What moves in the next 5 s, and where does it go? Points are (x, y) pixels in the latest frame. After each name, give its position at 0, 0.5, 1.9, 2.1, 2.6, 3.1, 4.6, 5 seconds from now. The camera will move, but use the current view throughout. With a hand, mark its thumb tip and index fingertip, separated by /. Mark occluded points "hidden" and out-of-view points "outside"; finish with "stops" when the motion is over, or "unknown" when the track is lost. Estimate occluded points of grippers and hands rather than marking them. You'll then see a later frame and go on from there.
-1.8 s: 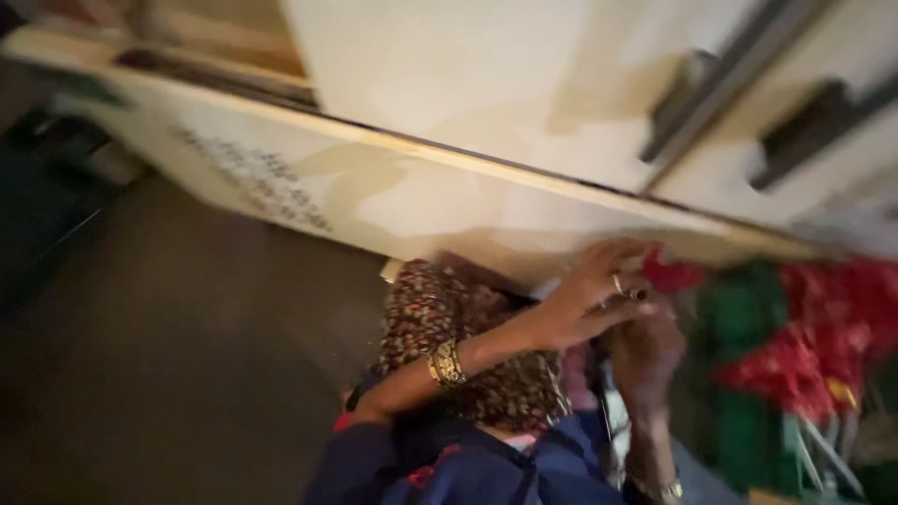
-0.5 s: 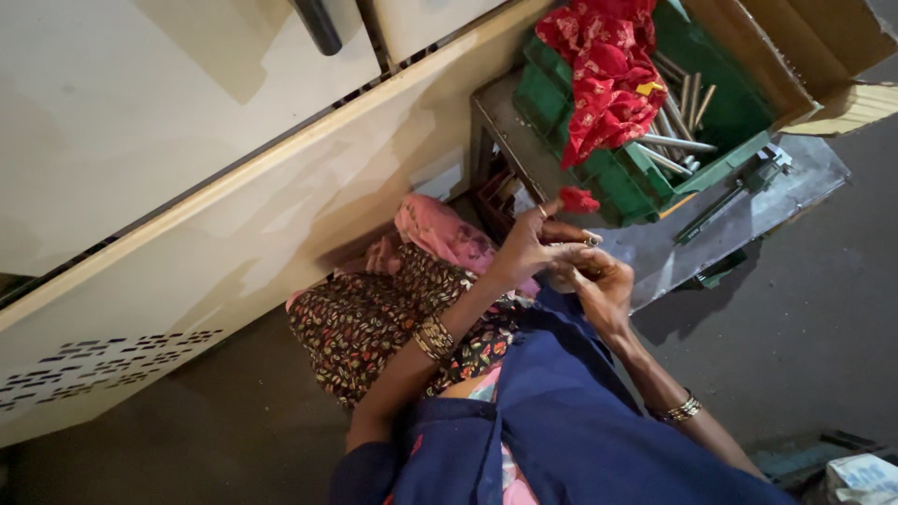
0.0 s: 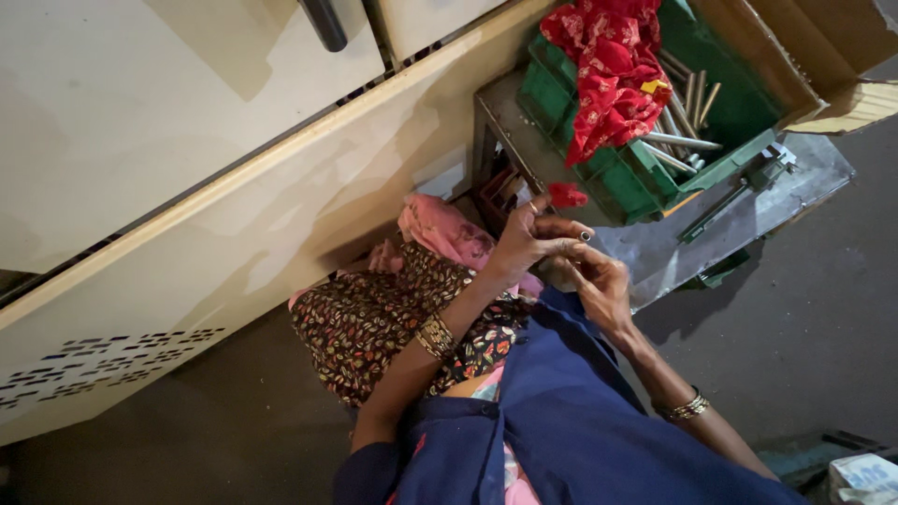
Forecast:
cream sliding machine door with window: (154, 91) (154, 91) (154, 91) outside outside outside outside outside
left hand: (574, 243)/(576, 197) (573, 235)/(556, 191) outside outside outside outside outside outside
right hand: (562, 263)/(558, 255) (551, 259)/(541, 249) (859, 41)/(895, 15) (845, 63)/(889, 44) (867, 37)/(882, 36) (799, 5)/outside (128, 2)/outside outside

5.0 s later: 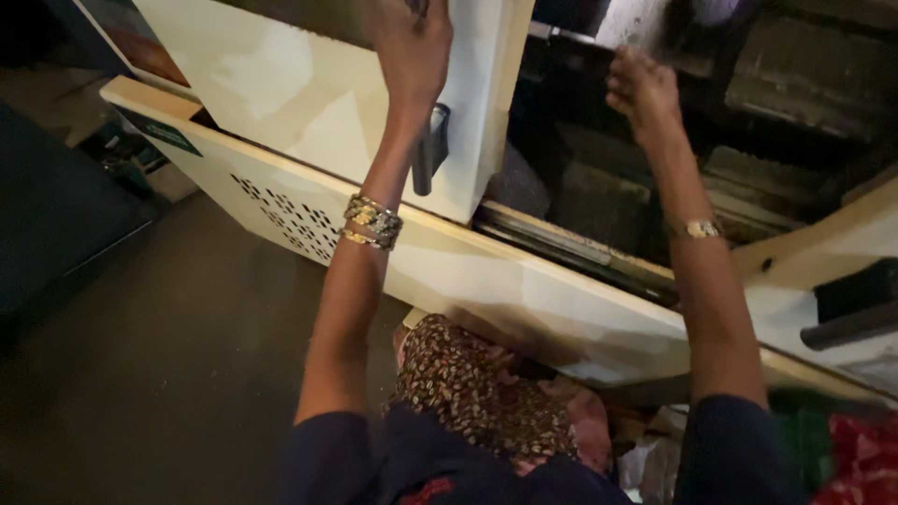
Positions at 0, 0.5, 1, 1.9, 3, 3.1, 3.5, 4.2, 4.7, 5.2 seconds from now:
cream sliding machine door with window: (323, 63) (314, 47) (300, 53) (283, 50) (282, 55) (280, 52) (279, 52) (248, 64) (230, 94) (314, 87)
left hand: outside/(423, 5) outside outside outside outside outside outside outside outside (393, 77)/(322, 33)
right hand: (623, 44)/(614, 49) outside outside outside outside outside outside (567, 157)/(577, 150) outside unknown

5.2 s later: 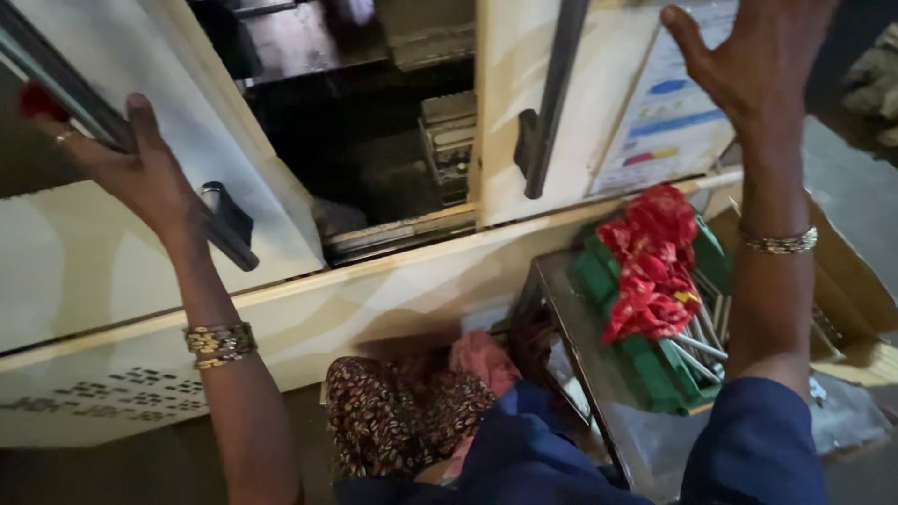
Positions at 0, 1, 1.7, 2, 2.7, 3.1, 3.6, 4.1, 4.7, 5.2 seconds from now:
cream sliding machine door with window: (84, 182) (269, 140) (273, 122) (255, 134) (208, 123) (216, 140) (236, 164) stops
red patterned cloth: (650, 262) (644, 259) (644, 260) (641, 264) (619, 269) (618, 273) (651, 250) (484, 353) (468, 328) (644, 261)
left hand: (144, 112)/(55, 113) (456, 117)/(406, 99) (465, 113)/(430, 111) (464, 116)/(432, 106) (454, 131)/(423, 128) (454, 166)/(425, 145) (518, 302)/(511, 280) (490, 331)/(494, 315) (473, 304)/(460, 280) (507, 341)/(473, 310)

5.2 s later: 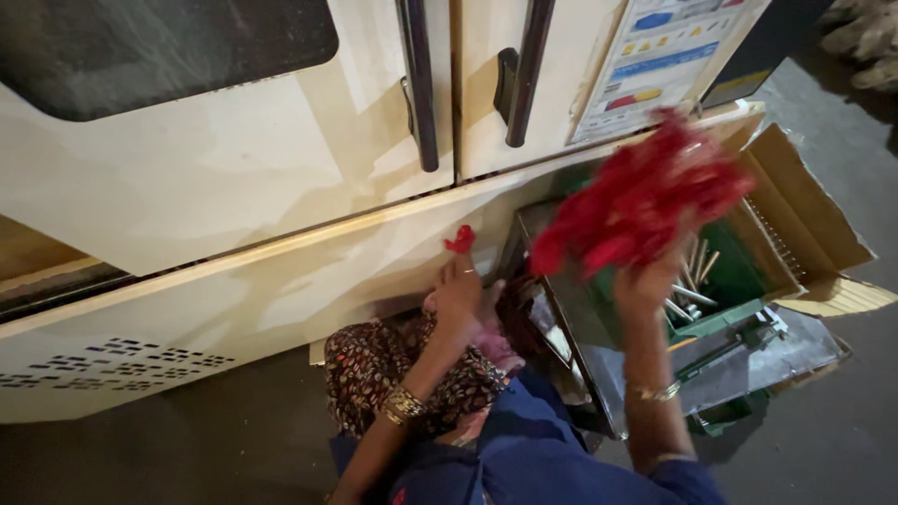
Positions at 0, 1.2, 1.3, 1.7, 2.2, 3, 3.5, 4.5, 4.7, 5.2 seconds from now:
red patterned cloth: (643, 196) (653, 180) stops
short steel rod: hidden hidden hidden hidden hidden (697, 258) (666, 194) (631, 102) (582, 1) (507, 42)
small yellow-handled tool: hidden (720, 263) (801, 300) (749, 320) (682, 345) stops
left hand: (504, 284)/(470, 255) (402, 168)/(356, 136) (396, 138)/(341, 105) (446, 25)/outside outside/(444, 11) outside/(442, 26) (448, 5)/(439, 26) (460, 24)/(454, 35) (463, 33)/(457, 43) (462, 37)/(456, 40)
right hand: (660, 226)/(680, 197) (725, 289)/(726, 276) (782, 324)/(791, 314) (704, 336)/(730, 343) (680, 267)/(688, 256) (696, 275)/(693, 260) (673, 204)/(673, 184) (652, 107)/(641, 100) (619, 5)/(597, 2) outside/(526, 17)

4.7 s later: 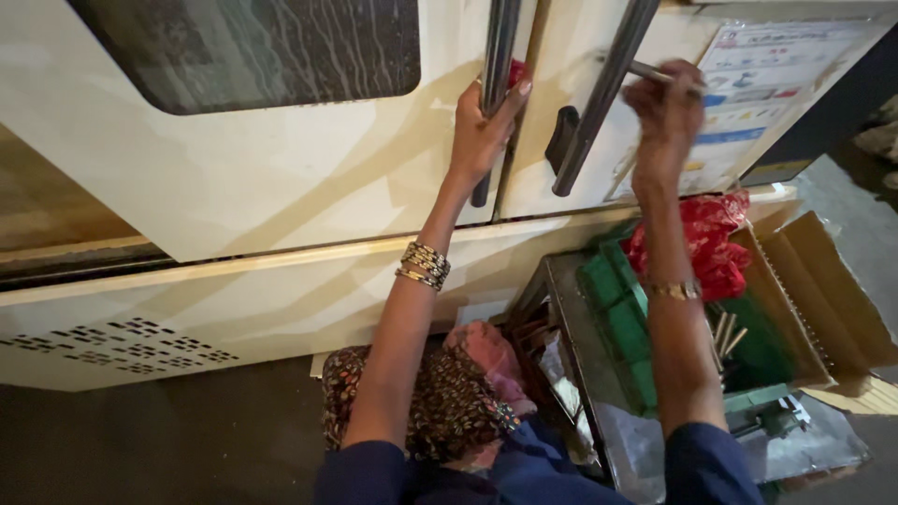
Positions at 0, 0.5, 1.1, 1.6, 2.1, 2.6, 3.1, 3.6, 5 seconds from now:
cream sliding machine door with window: (288, 105) (288, 105) (288, 105) (288, 105) (288, 105) (284, 109) (198, 109) (98, 134) outside
short steel rod: (645, 72) (565, 97) (564, 100) (563, 101) (565, 101) (569, 99) (574, 89) hidden outside
left hand: (528, 86)/(518, 93) (526, 89)/(518, 91) (524, 91)/(517, 86) (523, 92)/(516, 91) (524, 92)/(519, 86) (515, 88)/(506, 73) (421, 80)/(411, 63) outside/(231, 2) outside
right hand: (682, 81)/(660, 74) (628, 62)/(586, 78) (630, 66)/(585, 79) (628, 69)/(585, 81) (633, 67)/(587, 80) (643, 66)/(596, 80) (652, 63)/(612, 72) (691, 73)/(679, 73) outside

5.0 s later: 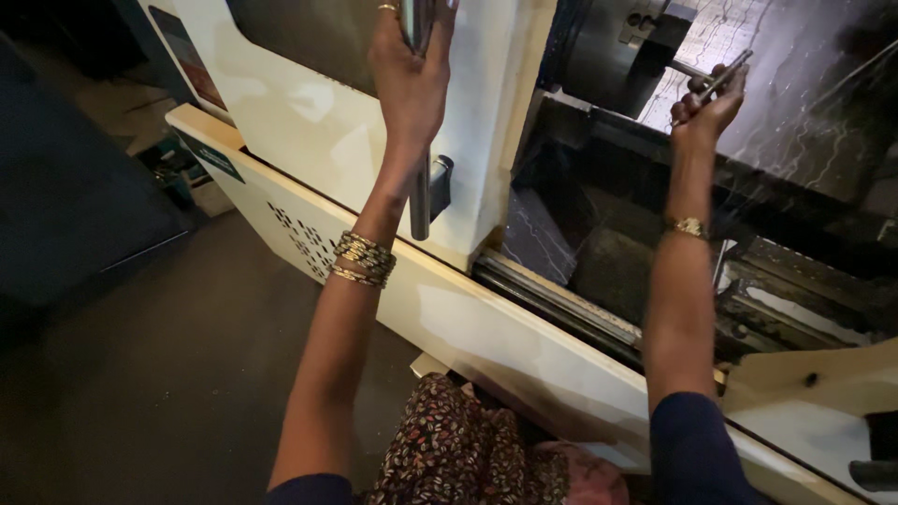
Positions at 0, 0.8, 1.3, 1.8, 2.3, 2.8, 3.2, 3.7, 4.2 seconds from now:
cream sliding machine door with window: (351, 112) (339, 109) (327, 105) (335, 103) (303, 105) (351, 111) (412, 144) (508, 187) (563, 209)
short steel rod: (723, 77) (712, 81) (708, 79) (679, 105) outside outside outside outside outside
left hand: (445, 5)/(425, 35) (433, 3)/(410, 22) (428, 5)/(406, 36) outside/(411, 15) (395, 7)/(374, 6) (491, 61)/(473, 66) (623, 221)/(610, 192) (778, 355)/(715, 266) (857, 390)/(803, 324)
right hand: (759, 47)/(719, 53) (685, 58)/(704, 40) (671, 76)/(701, 43) (647, 110)/(685, 78) outside outside outside outside outside

